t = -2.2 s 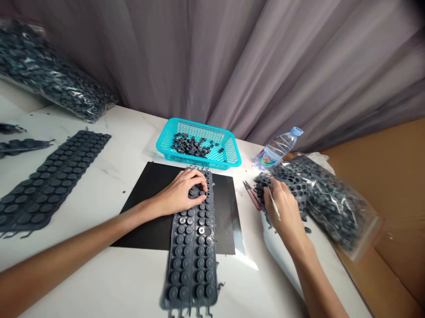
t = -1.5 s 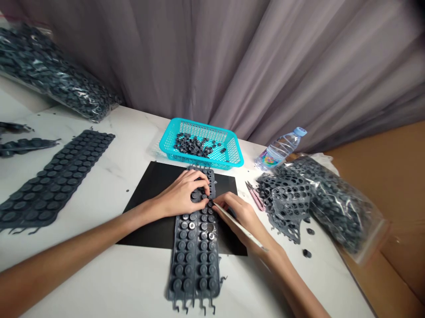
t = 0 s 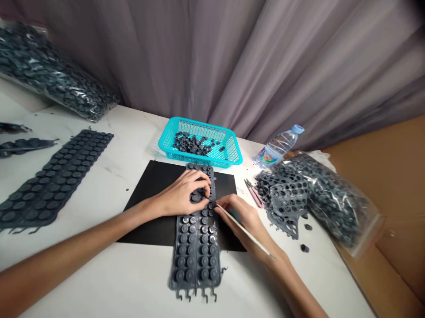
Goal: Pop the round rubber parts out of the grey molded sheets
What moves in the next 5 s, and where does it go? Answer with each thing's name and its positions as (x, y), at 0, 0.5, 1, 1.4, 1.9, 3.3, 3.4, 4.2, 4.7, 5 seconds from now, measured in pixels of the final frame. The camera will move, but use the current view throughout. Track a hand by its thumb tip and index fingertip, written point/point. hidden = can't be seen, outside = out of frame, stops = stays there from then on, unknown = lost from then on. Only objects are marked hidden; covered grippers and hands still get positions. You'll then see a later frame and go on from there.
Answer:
white craft knife: (244, 231) (240, 231) (236, 241) (269, 211) (246, 235) (248, 236) (245, 238) (243, 240) (241, 246) (240, 251)
right hand: (222, 210)/(219, 207) (217, 211)/(216, 207) (215, 209)/(208, 200) (262, 192)/(260, 183) (219, 217)/(217, 214) (224, 214)/(220, 208) (221, 217)/(217, 214) (220, 215)/(216, 211) (217, 215)/(212, 205) (218, 212)/(212, 201)

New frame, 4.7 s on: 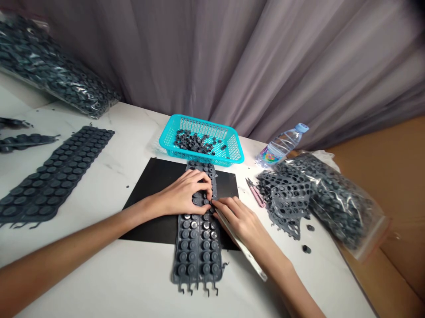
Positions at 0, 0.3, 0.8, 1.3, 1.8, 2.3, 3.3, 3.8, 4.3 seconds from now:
white craft knife: (241, 245) (240, 250) (286, 215) (248, 247) (247, 249) (243, 259) (259, 266) (269, 250) (295, 229)
left hand: (207, 205)/(208, 200) (207, 205)/(208, 200) (209, 204)/(209, 198) (208, 213)/(208, 207) (209, 212)/(209, 206) (209, 212)/(209, 206) (210, 230)/(209, 225) (209, 225)/(209, 218) (194, 168)/(196, 162)
right hand: (217, 213)/(212, 203) (218, 210)/(213, 199) (269, 193)/(271, 181) (222, 223)/(219, 220) (220, 222)/(217, 219) (218, 221)/(213, 210) (228, 238)/(223, 235) (242, 221)/(240, 219) (277, 206)/(277, 197)

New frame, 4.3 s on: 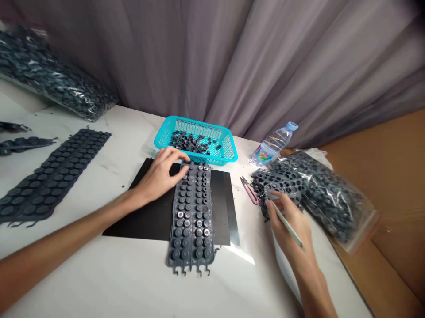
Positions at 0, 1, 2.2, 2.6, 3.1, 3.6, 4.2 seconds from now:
white craft knife: (286, 223) (261, 238) (242, 254) (240, 260) (242, 253) (240, 260) (244, 258)
left hand: (188, 167)/(189, 161) (203, 204)/(203, 198) (199, 219)/(204, 213) stops
right hand: (269, 202)/(270, 194) (235, 213)/(235, 213) (214, 226)/(212, 224) (213, 226)/(208, 215) (214, 229)/(211, 224) (213, 227)/(206, 217) (215, 229)/(212, 223)

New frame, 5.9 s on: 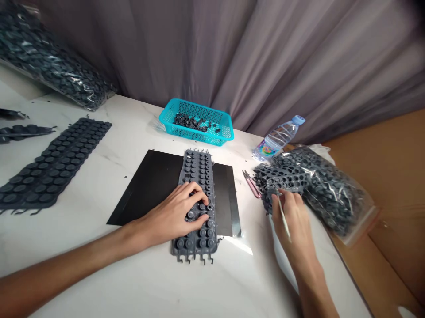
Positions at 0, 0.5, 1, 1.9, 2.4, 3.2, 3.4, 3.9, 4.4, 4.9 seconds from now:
grey molded rubber sheet: (196, 200) (196, 191) stops
white craft knife: (284, 217) (247, 243) (243, 241) (255, 239) (250, 220) (245, 237) (241, 242) (244, 241) (241, 245) (238, 259)
right hand: (273, 196)/(274, 187) (220, 219)/(216, 215) (216, 217)/(213, 212) (224, 213)/(213, 203) (224, 205)/(216, 206) (218, 217)/(214, 216) (217, 218)/(214, 215) (219, 218)/(213, 216) (217, 218)/(209, 208) (218, 218)/(206, 203)

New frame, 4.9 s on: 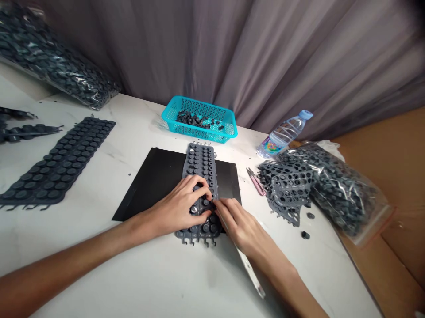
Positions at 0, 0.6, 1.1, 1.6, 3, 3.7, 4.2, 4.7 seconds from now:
white craft knife: (242, 256) (274, 223) (252, 241) (248, 246) (257, 245) (253, 246) (249, 257) (251, 258)
right hand: (222, 216)/(209, 200) (252, 196)/(254, 183) (224, 217)/(219, 215) (220, 215)/(215, 206) (227, 220)/(223, 219) (225, 219)/(221, 219) (223, 219)/(214, 208) (222, 219)/(215, 208)

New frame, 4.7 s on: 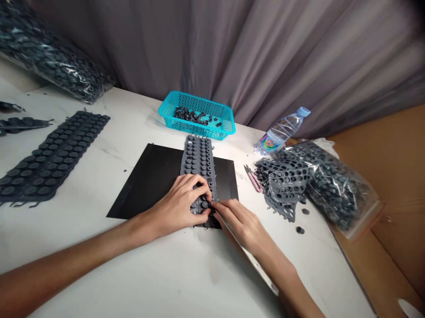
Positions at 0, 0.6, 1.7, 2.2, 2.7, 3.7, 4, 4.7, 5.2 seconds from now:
white craft knife: (248, 254) (250, 248) (275, 216) (258, 244) (255, 246) (244, 264) (276, 217) (249, 250) (250, 250)
left hand: (206, 208)/(209, 201) (205, 208)/(208, 201) (207, 209)/(208, 201) (208, 211)/(209, 202) (206, 211)/(209, 206) (209, 211)/(210, 205) (210, 213)/(211, 207) (203, 211)/(200, 207) (204, 212)/(200, 208)
right hand: (219, 215)/(212, 204) (223, 217)/(216, 215) (263, 192)/(263, 183) (225, 221)/(222, 218) (225, 221)/(220, 221) (221, 217)/(213, 204) (266, 196)/(264, 183) (217, 221)/(214, 219) (217, 223)/(213, 219)

